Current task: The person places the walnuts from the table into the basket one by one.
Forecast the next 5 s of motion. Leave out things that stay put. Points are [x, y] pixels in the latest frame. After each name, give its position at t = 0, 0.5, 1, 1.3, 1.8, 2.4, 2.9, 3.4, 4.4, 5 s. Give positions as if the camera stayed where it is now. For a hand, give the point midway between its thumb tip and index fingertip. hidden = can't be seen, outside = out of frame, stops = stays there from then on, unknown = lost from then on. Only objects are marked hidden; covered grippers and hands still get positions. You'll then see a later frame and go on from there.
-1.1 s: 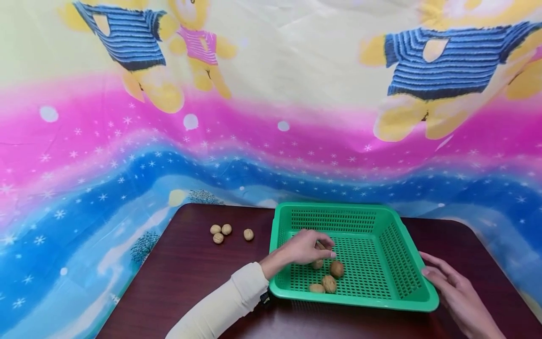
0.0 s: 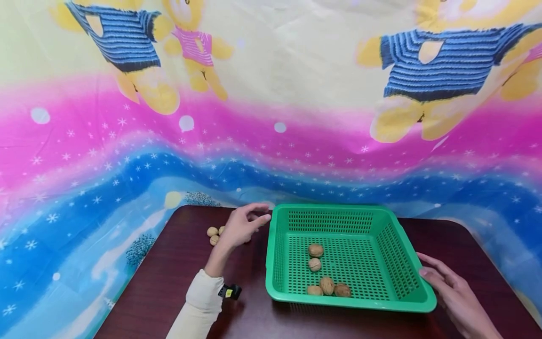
tan walnut: [246, 237] [246, 237] [246, 236] [246, 237] [248, 228] [291, 217] [319, 237] [329, 255] [336, 274] [336, 274]
left hand: [273, 213] [251, 223] [249, 230] [250, 235] [254, 226] [297, 216] [327, 238] [337, 258] [335, 252] [282, 224]

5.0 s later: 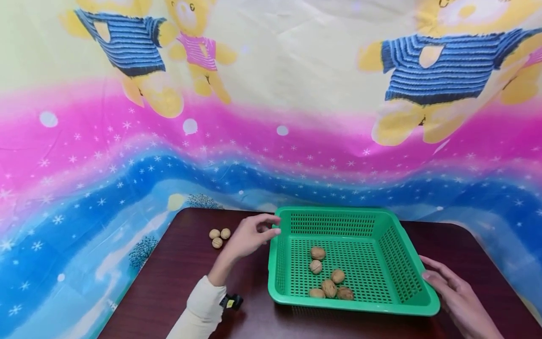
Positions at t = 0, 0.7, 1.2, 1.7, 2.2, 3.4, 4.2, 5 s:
tan walnut: [217, 243] [217, 243] [217, 243] [219, 244] [222, 238] [319, 237] [331, 256] [327, 265]
left hand: [284, 227] [224, 227] [218, 237] [220, 244] [225, 237] [324, 239] [337, 259] [334, 258]

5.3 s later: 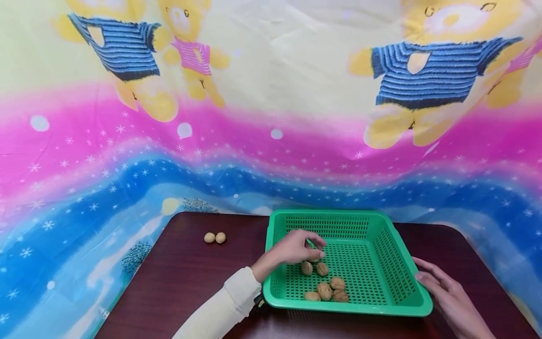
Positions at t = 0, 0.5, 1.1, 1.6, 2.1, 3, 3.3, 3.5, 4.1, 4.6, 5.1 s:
tan walnut: [209, 238] [209, 238] [209, 238] [209, 238] [210, 238] [216, 225] [237, 217] [252, 213] [296, 217] [316, 231] [319, 253]
left hand: [329, 253] [298, 230] [231, 220] [211, 227] [213, 234] [219, 224] [241, 215] [256, 212] [300, 217] [321, 232] [325, 254]

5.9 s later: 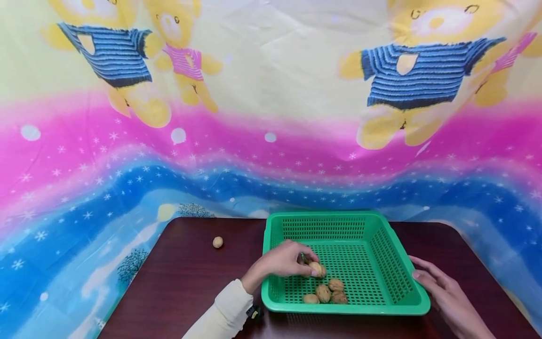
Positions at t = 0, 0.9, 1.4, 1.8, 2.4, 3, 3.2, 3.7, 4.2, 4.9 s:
tan walnut: [315, 268] [284, 290] stops
tan walnut: [218, 242] [218, 242] [218, 242] [218, 242] [218, 242] [218, 242] [219, 243] [221, 244] [241, 227] [284, 222]
left hand: [321, 271] [316, 252] [257, 221] [227, 224] [219, 230] [222, 240] [222, 240] [224, 241] [247, 224] [289, 221]

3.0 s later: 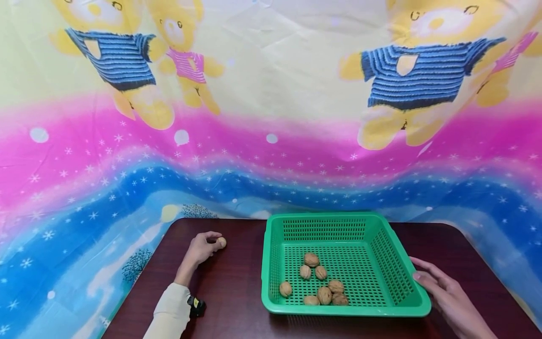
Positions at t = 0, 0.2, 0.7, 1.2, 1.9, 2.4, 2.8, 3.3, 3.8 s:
tan walnut: [221, 242] [221, 243] [223, 244] [243, 227] [285, 223] [304, 234] [302, 236] [302, 242] [298, 257]
left hand: [225, 240] [224, 241] [227, 241] [249, 224] [291, 222] [310, 233] [310, 236] [310, 242] [309, 245]

